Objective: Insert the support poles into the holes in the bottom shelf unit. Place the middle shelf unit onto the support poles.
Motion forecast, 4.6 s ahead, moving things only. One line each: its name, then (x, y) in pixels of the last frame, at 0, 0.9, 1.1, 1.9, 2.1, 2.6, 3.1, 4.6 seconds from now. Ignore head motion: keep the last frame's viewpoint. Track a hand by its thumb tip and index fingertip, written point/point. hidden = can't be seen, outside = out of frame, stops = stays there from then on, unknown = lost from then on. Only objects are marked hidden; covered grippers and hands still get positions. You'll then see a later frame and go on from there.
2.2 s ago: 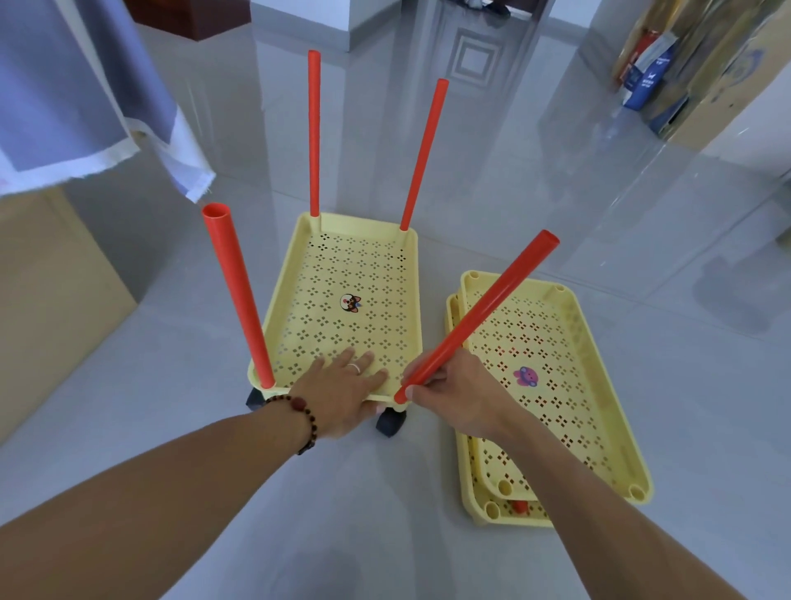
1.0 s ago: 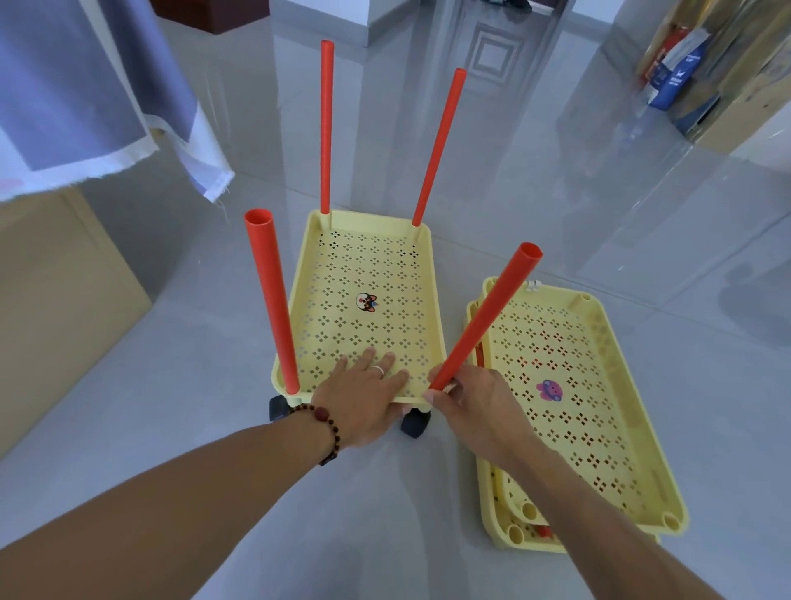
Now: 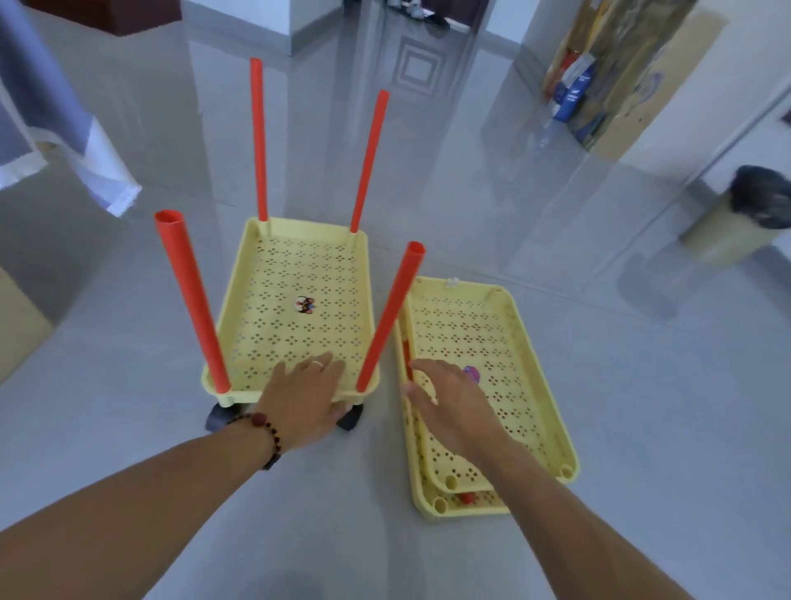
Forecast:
yellow wheeled bottom shelf: (300, 307) (270, 296) stops
yellow middle shelf with purple sticker: (482, 375) (501, 332) (552, 271) (368, 59) (341, 91) (304, 100) (285, 117) (360, 110)
red lower support pole: (389, 318) (405, 298) (410, 298) (333, 301) (335, 300) (328, 302) (319, 302) (396, 298)
red lower support pole: (195, 303) (195, 303) (195, 303) (195, 303) (195, 303) (195, 303) (195, 303) (212, 261)
left hand: (351, 396)/(346, 358) (422, 305)/(414, 316) (448, 280)/(443, 279) (366, 237)/(364, 256) (366, 241)/(361, 241) (361, 239)/(362, 247) (357, 238)/(335, 268) (283, 187)/(273, 127)
right hand: (407, 379)/(408, 358) (561, 394)/(569, 402) (599, 293)/(597, 328) (413, 165)/(439, 161) (376, 182)/(398, 177) (362, 207)/(379, 197) (355, 212)/(366, 201) (379, 186)/(374, 144)

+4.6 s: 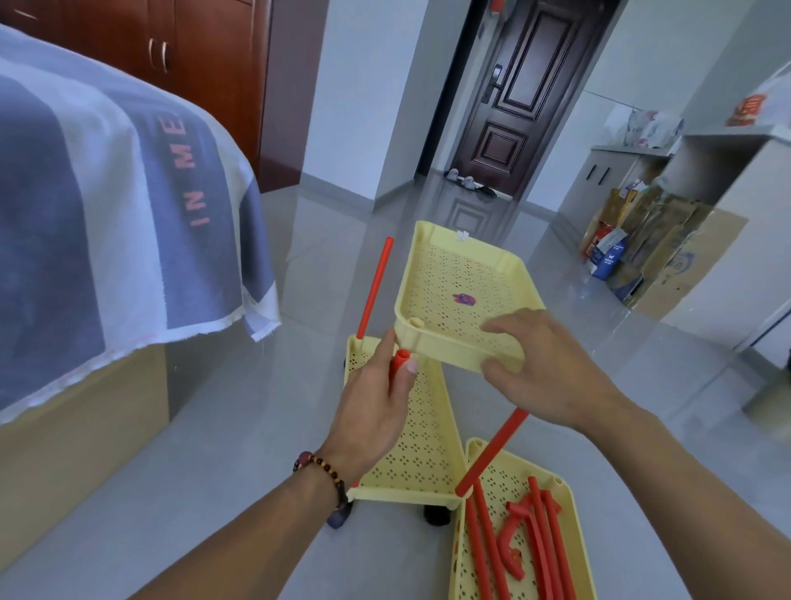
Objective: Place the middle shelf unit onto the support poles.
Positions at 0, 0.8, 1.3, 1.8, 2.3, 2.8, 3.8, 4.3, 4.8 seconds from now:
yellow middle shelf with purple sticker: (466, 299) (472, 305) (459, 306) (458, 310) (468, 307) (449, 300) stops
red lower support pole: (492, 450) (492, 450) (492, 450) (492, 450) (514, 460) (510, 404) hidden hidden hidden
red lower support pole: (379, 414) (382, 426) (382, 427) (382, 432) (419, 455) (513, 444) (499, 394) stops
red lower support pole: (374, 287) (374, 287) (374, 287) (374, 287) (359, 289) (315, 307) (357, 416) (369, 409) (379, 416)
left hand: (415, 355)/(418, 316) (424, 370)/(424, 391) (425, 376)/(431, 382) (426, 382)/(406, 413) (429, 385)/(419, 381) (431, 309)/(437, 310) (383, 380)/(387, 368) (396, 373)/(400, 374) (410, 379)/(419, 377)
right hand: (482, 360)/(477, 326) (429, 346)/(431, 351) (427, 348)/(427, 352) (421, 362)/(420, 362) (433, 375)/(442, 385) (540, 376)/(517, 366) (366, 334)/(351, 303) (402, 328)/(405, 334) (406, 324)/(416, 328)

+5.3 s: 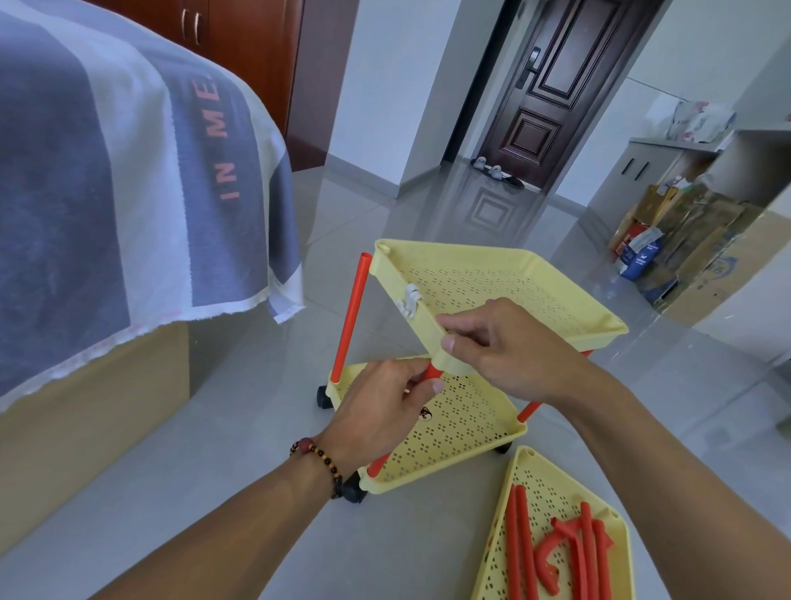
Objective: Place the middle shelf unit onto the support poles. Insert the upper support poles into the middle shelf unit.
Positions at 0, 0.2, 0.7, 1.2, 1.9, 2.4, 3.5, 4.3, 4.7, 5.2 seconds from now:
yellow wheeled bottom shelf: (431, 418) (431, 418) (446, 413) (453, 425) (453, 425) (453, 425) (427, 409) (398, 408) stops
yellow middle shelf with purple sticker: (492, 301) (491, 300) (515, 306) (541, 319) (540, 316) (535, 312) (505, 312) (507, 310) (495, 303) (480, 297)
red lower support pole: hidden hidden hidden hidden (458, 317) (458, 317) (345, 364) (322, 351) stops
red lower support pole: (539, 401) (539, 401) hidden hidden hidden hidden (371, 339) (361, 329) stops
red lower support pole: (405, 418) (411, 420) (499, 453) (546, 478) (546, 478) (546, 478) hidden hidden hidden hidden
red lower support pole: (351, 318) (351, 318) (395, 351) (421, 413) (421, 410) (415, 416) (568, 444) (549, 439) stops
red upper support pole: (526, 546) (526, 546) (526, 546) (526, 546) (526, 546) (526, 546) (526, 546) (541, 586) (743, 442) outside
left hand: (444, 376)/(434, 399) (448, 375)/(436, 402) (412, 335)/(390, 301) (454, 367)/(452, 374) (461, 361)/(450, 381) (459, 366)/(439, 393) (579, 380)/(581, 375) (581, 395)/(613, 340) (579, 364)/(584, 360) (577, 363)/(580, 354)
right hand: (444, 335)/(445, 337) (447, 341)/(430, 319) (529, 371)/(518, 382) (465, 339)/(471, 347) (474, 328)/(486, 314) (463, 341)/(492, 355) (616, 508)/(604, 503) outside (665, 453)/(672, 462) (665, 344)/(667, 346)

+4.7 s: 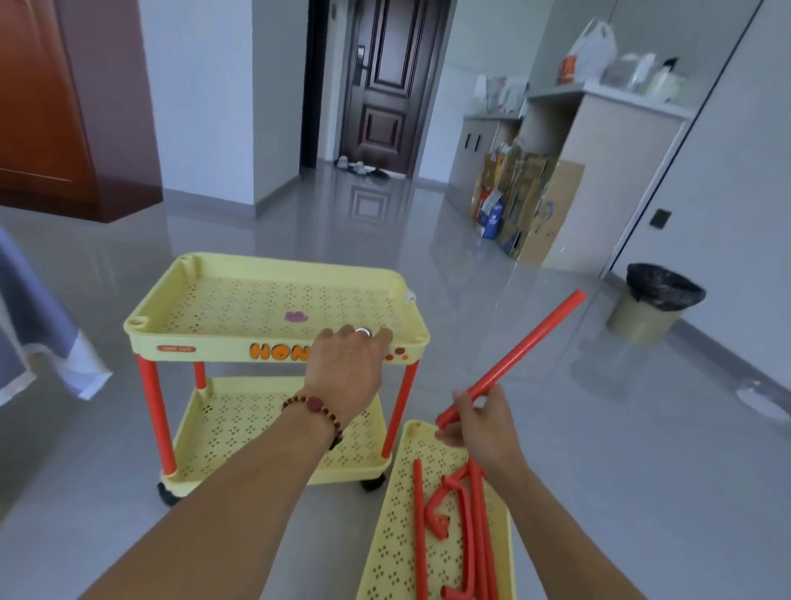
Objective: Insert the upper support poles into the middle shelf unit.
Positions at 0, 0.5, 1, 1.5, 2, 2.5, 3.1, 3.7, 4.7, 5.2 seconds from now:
yellow wheeled bottom shelf: (279, 430) (279, 430) (279, 430) (279, 430) (279, 430) (279, 430) (289, 415) (304, 446) (308, 452) (308, 452)
yellow middle shelf with purple sticker: (284, 313) (271, 311) (272, 310) (274, 309) (274, 309) (276, 308) (271, 296) (312, 315) (316, 314) (306, 312)
red lower support pole: (157, 414) (157, 414) (157, 414) (157, 414) (157, 414) (157, 414) (167, 397) (350, 457) (333, 451) (333, 451)
red lower support pole: (200, 375) (200, 375) (200, 375) (200, 375) (200, 375) (200, 375) (209, 390) (224, 413) (217, 416) (217, 416)
red lower support pole: (399, 409) (399, 409) (399, 409) (399, 409) (399, 409) (399, 409) (383, 367) hidden hidden hidden
red upper support pole: (510, 359) (495, 230) (467, 232) (446, 229) (437, 230) (437, 230) (416, 209) (383, 218) (359, 197) (359, 197)
red upper support pole: (419, 532) (419, 532) (419, 532) (419, 532) (419, 532) (419, 532) (419, 532) (419, 532) (531, 271) (458, 248)
left hand: (371, 343)/(377, 337) (368, 342)/(373, 333) (373, 337)/(367, 333) (374, 335)/(369, 332) (375, 330)/(372, 328) (370, 334)/(369, 335) (273, 321)/(273, 313) (418, 360)/(382, 331) (389, 391)/(379, 376) (388, 377)/(360, 352)
right hand: (459, 389)/(467, 394) (420, 306)/(422, 307) (419, 312)/(421, 309) (412, 316)/(415, 310) (408, 309)/(415, 308) (413, 293)/(420, 294) (405, 273)/(404, 284) (427, 532)/(434, 536) (449, 332)/(469, 310) (396, 327)/(399, 322)

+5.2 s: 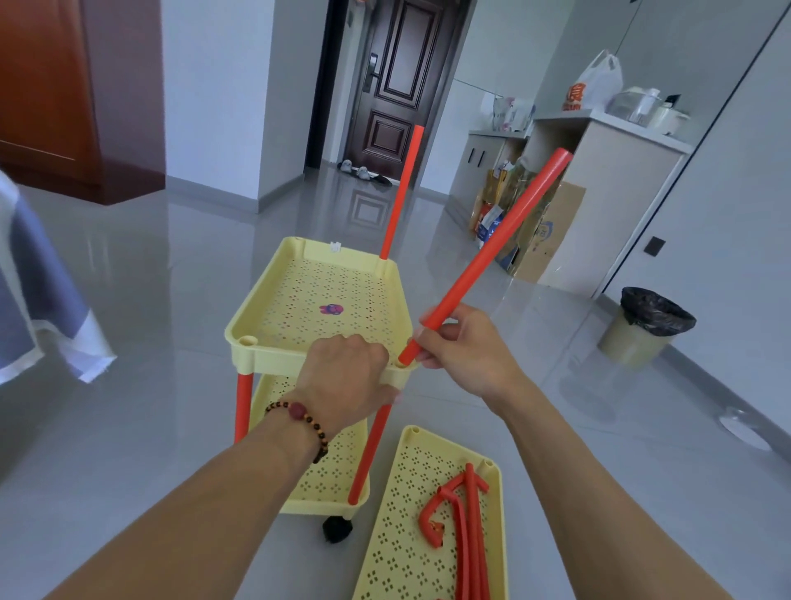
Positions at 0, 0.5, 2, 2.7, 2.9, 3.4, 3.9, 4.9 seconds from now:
yellow wheeled bottom shelf: (315, 452) (315, 452) (315, 452) (327, 428) (322, 417) (312, 421) (266, 400) (247, 413)
yellow middle shelf with purple sticker: (326, 308) (328, 306) (330, 303) (333, 301) (330, 299) (317, 295) (277, 282) (320, 293)
red lower support pole: (370, 454) (370, 454) (370, 454) (398, 408) (403, 401) (393, 386) (369, 350) (362, 347)
red lower support pole: (242, 408) (242, 408) (242, 408) (294, 380) (307, 387) (302, 433) (318, 405) (359, 391)
red lower support pole: hidden hidden hidden hidden (265, 314) (238, 306) (170, 312) hidden
red upper support pole: (402, 192) (402, 192) (402, 192) (374, 187) (367, 184) (335, 172) (256, 148) (158, 130)
red upper support pole: (486, 256) (477, 244) (460, 241) (464, 237) (466, 235) (457, 227) (418, 206) hidden
red upper support pole: (482, 544) (482, 544) (482, 544) (482, 544) (482, 544) (482, 544) (482, 544) (498, 549)
left hand: (404, 379)/(376, 352) (404, 373)/(378, 356) (417, 359)/(392, 343) (395, 341)/(391, 334) (398, 339)/(394, 329) (338, 364)/(371, 327) (334, 342)/(359, 301) (469, 583)/(482, 553)
right hand: (417, 329)/(421, 325) (414, 331)/(418, 323) (415, 332)/(418, 325) (422, 322)/(427, 322) (424, 308)/(434, 316) (422, 299)/(425, 306) (388, 283)/(385, 290) (496, 590)/(484, 580)

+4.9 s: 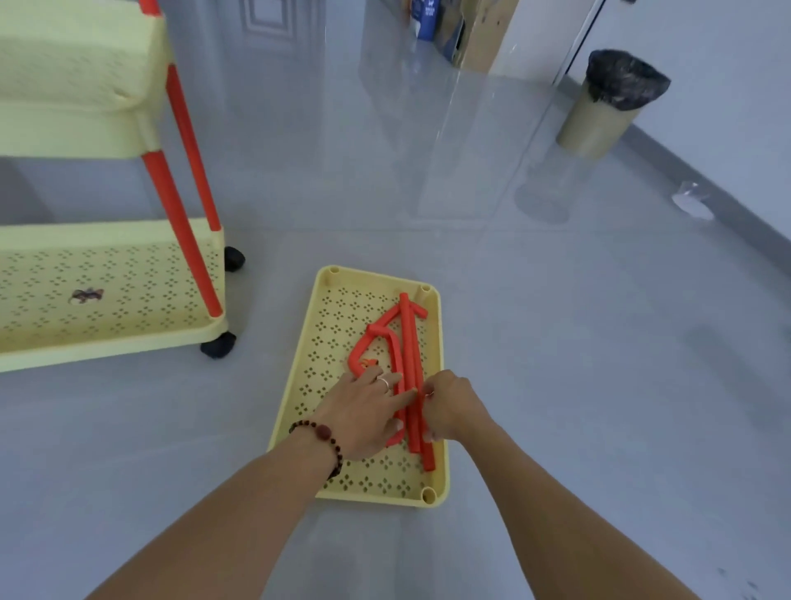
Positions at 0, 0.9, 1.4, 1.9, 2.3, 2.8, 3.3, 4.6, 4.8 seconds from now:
yellow wheeled bottom shelf: (89, 294) (89, 294) (89, 294) (89, 294) (43, 366) outside stops
yellow middle shelf with purple sticker: (68, 77) (68, 77) (68, 77) outside outside outside outside outside outside
red lower support pole: (183, 233) (183, 233) (183, 233) (183, 233) (120, 264) hidden hidden hidden hidden
red upper support pole: (420, 386) (437, 356) (389, 179) outside outside outside outside outside outside
red upper support pole: (409, 371) (392, 358) (276, 232) (32, 2) (87, 35) (79, 12) (74, 14) outside outside
left hand: (402, 416)/(416, 384) (394, 379)/(377, 398) (262, 261)/(225, 266) outside (104, 210)/(36, 133) (103, 210)/(47, 114) (96, 201)/(21, 130) outside outside
right hand: (432, 414)/(421, 406) (429, 384)/(428, 392) (350, 237)/(355, 236) (163, 58)/(161, 42) outside (193, 14)/outside (184, 54)/(186, 57) outside/(86, 41) outside

